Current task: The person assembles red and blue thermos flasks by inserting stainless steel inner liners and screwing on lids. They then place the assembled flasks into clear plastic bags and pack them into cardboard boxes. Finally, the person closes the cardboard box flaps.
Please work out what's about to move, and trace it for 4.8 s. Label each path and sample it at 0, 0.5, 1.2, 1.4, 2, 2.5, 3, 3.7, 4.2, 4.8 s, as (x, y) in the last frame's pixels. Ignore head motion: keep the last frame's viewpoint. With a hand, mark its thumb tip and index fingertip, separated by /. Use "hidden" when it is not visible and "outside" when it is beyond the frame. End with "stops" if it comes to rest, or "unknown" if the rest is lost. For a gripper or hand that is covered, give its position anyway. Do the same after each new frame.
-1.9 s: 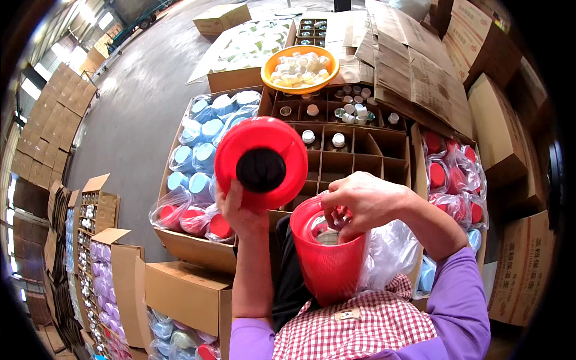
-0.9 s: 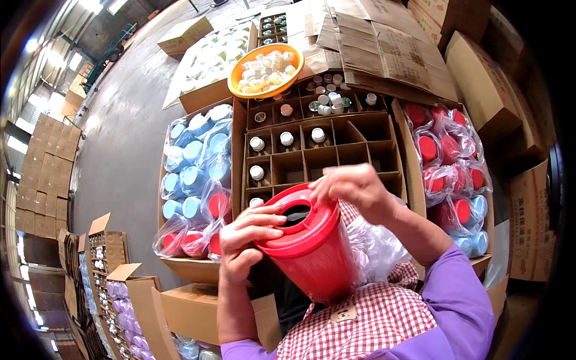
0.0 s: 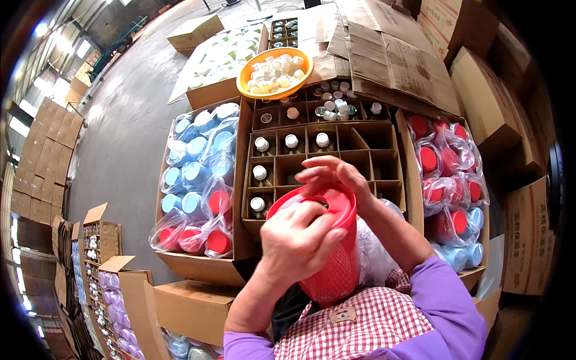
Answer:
red thermos flask body: (329, 265) (318, 259) (308, 260) (303, 276) (344, 268) (338, 310) (313, 280) (326, 255) stops
red round lid with black center: (315, 207) (304, 211) (298, 215) (278, 238) (351, 225) (334, 284) (271, 259) (317, 207) stops
clear plastic bag: (376, 252) (376, 252) (376, 252) (376, 252) (376, 252) (376, 252) (376, 252) (300, 158) (280, 177) (254, 150)
left hand: (342, 234)/(330, 221) (284, 239)/(285, 225) (257, 192)/(256, 155) (273, 174)/(286, 157) (305, 225)/(313, 224) (317, 236)/(327, 230) (266, 247)/(270, 240) (280, 189)/(268, 174) (243, 183)/(243, 176) (214, 162)/(222, 151)
right hand: (347, 164)/(307, 163) (358, 213)/(327, 175) (353, 231)/(304, 193) (333, 266)/(301, 237) (343, 213)/(345, 197) (331, 265)/(331, 249) (361, 262)/(358, 248) (308, 137)/(303, 142) (309, 136)/(312, 144) (301, 169)/(294, 148)

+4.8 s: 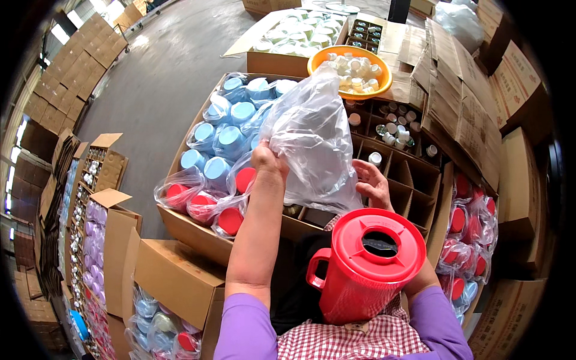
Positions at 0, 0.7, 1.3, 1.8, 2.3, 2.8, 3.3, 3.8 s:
red thermos flask body: (360, 290) (360, 290) (360, 290) (360, 290) (355, 264) (454, 293) (436, 291) (445, 287)
red round lid with black center: (379, 244) (379, 244) (379, 244) (379, 244) (374, 219) hidden hidden hidden
clear plastic bag: (313, 144) (322, 156) (356, 237) (367, 257) (346, 255) (463, 302) (442, 302) (448, 288)
left hand: (261, 138)/(272, 129) (278, 154)/(251, 134) (306, 247)/(308, 236) (298, 289)/(299, 286) (300, 337)/(296, 332) (374, 324)/(394, 303) (361, 300)/(376, 287) (353, 289)/(362, 279)
right hand: (356, 187)/(354, 160) (350, 154)/(350, 160) (429, 266)/(424, 236) (382, 316)/(375, 314) (304, 288)/(308, 284) (463, 280)/(467, 277) (434, 304)/(436, 301) (457, 277)/(458, 275)

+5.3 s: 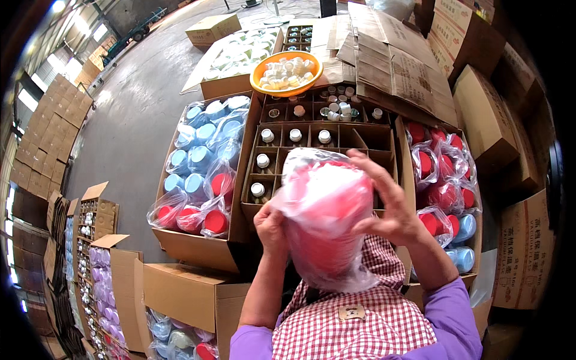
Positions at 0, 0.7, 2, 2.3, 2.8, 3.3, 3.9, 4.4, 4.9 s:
red thermos flask body: (326, 225) (317, 236) (324, 232) (316, 236) (301, 233) (306, 235) stops
red round lid with black center: (326, 187) (324, 180) (311, 177) (296, 182) (283, 172) (276, 136) (263, 142) (208, 172) (221, 194)
clear plastic bag: (324, 216) (324, 205) (366, 218) stops
shiny silver inner liner: (325, 139) (325, 139) (325, 139) (325, 139) (325, 139) (323, 136) (312, 120) (275, 130) (298, 189)
left hand: (281, 204)/(285, 203) (291, 183)/(289, 166) (322, 245)/(293, 218) (254, 212)/(265, 199) (232, 173)/(259, 148) (276, 150)/(272, 132) (261, 145)/(274, 145) (230, 134)/(252, 119) (239, 174)/(275, 163)
right hand: (352, 229)/(356, 165) (351, 188)/(344, 177) (318, 183)/(321, 167) (311, 193)/(301, 186) (318, 189)/(286, 151) (319, 142)/(319, 136) (314, 120)/(308, 110) (306, 111)/(294, 84) (315, 202)/(306, 179)

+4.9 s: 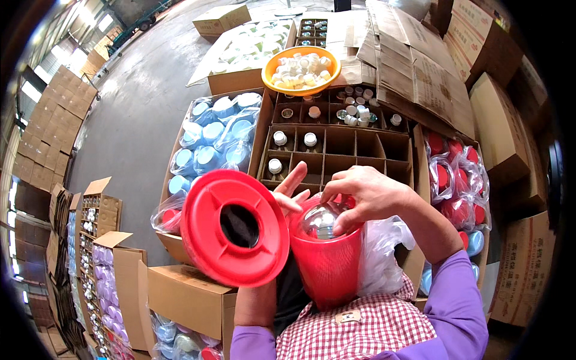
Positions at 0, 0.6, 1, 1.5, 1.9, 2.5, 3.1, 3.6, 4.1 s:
red thermos flask body: (328, 261) (328, 261) (331, 261) (330, 262) (340, 259) (337, 257) (334, 256) (342, 261) (338, 293)
red round lid with black center: (237, 227) (329, 196) (350, 192) (356, 196) (347, 189) (348, 197) (343, 193) (343, 197) (348, 251)
shiny silver inner liner: (322, 222) (346, 232) hidden hidden hidden hidden hidden hidden hidden
left hand: (258, 205)/(299, 191) (322, 242)/(298, 195) (347, 235)/(346, 205) (344, 243)/(340, 214) (351, 224)/(349, 206) (331, 230)/(327, 210) (320, 225)/(319, 216) (350, 232)/(346, 215) (336, 206)/(346, 215)
right hand: (338, 234)/(329, 205) (354, 160)/(335, 169) (349, 175)/(342, 184) (350, 183)/(342, 195) (370, 161)/(335, 163) (379, 179)/(336, 177) (379, 196)/(342, 193) (368, 184)/(345, 195) (358, 248)/(344, 248)

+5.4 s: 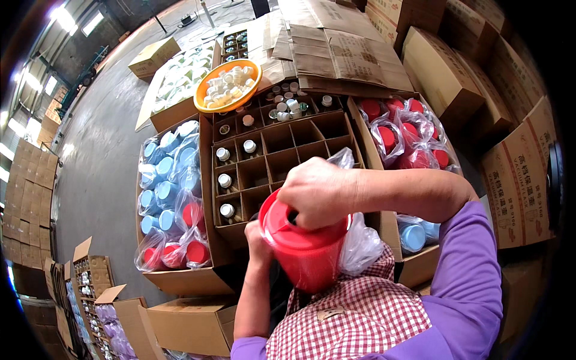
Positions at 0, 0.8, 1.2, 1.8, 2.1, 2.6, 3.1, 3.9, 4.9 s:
red thermos flask body: (309, 256) (297, 238) (272, 228) (272, 228) (272, 228) (319, 212) (385, 212) (405, 178) hidden
red round lid with black center: (301, 217) (290, 199) (265, 191) (265, 191) (265, 191) (320, 168) hidden hidden hidden
clear plastic bag: (360, 243) (294, 149) (267, 159) (256, 176) (271, 195) (293, 198) (356, 220) (403, 180) hidden
red thermos flask body: (417, 162) (417, 162) (417, 162) (417, 162) (417, 162) (417, 162) (417, 162) (417, 162) (434, 119)
clear plastic bag: (419, 159) (419, 159) (419, 159) (419, 159) (419, 159) (419, 159) (419, 159) (419, 159) (423, 119)
left hand: (269, 214)/(280, 223) (255, 225)/(269, 228) (231, 184)/(211, 172) (228, 206)/(229, 207) (254, 263)/(253, 259) (300, 309)/(297, 307) (325, 280)/(327, 270) (313, 258)/(317, 245) (302, 203)/(311, 201)
right hand: (306, 217)/(304, 205) (285, 102)/(285, 99) (249, 136)/(244, 126) (292, 166)/(280, 140) (345, 243)/(332, 239) (277, 261)/(275, 255) (379, 182)/(380, 184) (401, 184)/(402, 180) (409, 112)/(406, 111)

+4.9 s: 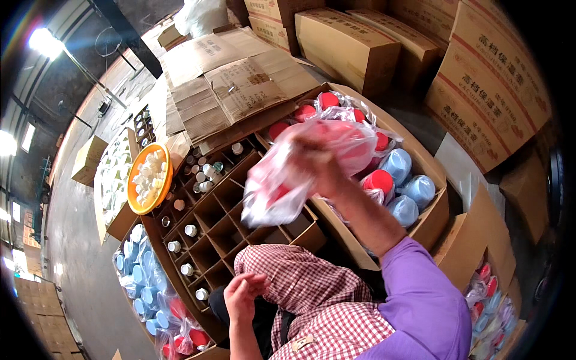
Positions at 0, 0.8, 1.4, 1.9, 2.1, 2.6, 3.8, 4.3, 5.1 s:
red thermos flask body: (315, 160) (201, 307) (239, 316) (242, 316) (248, 317) (254, 311) (249, 314) stops
red round lid with black center: hidden (160, 259) (205, 300) (193, 300) (195, 310) (199, 302) (155, 286) (170, 277) (155, 355)
clear plastic bag: (297, 173) (210, 312) (218, 305) (157, 218) (222, 246) (315, 302) stops
shiny silver inner liner: (192, 231) (192, 231) (192, 231) (192, 231) (192, 231) (192, 231) (191, 232) (192, 231) (164, 312)
left hand: (243, 280)/(252, 273) (213, 277)/(224, 262) (162, 290)/(170, 273) (239, 330)/(194, 327) (230, 349)/(201, 338) (232, 335)/(215, 321) (157, 300)/(155, 292) (166, 285)/(158, 281) (160, 336)/(160, 318)
right hand: (286, 160)/(283, 160) (326, 185)/(332, 174) (218, 293)/(208, 286) (150, 150)/(131, 133) (240, 267)/(229, 258) (204, 311)/(200, 288) (191, 231)/(188, 227) (196, 226)/(187, 222) (182, 308)/(156, 293)

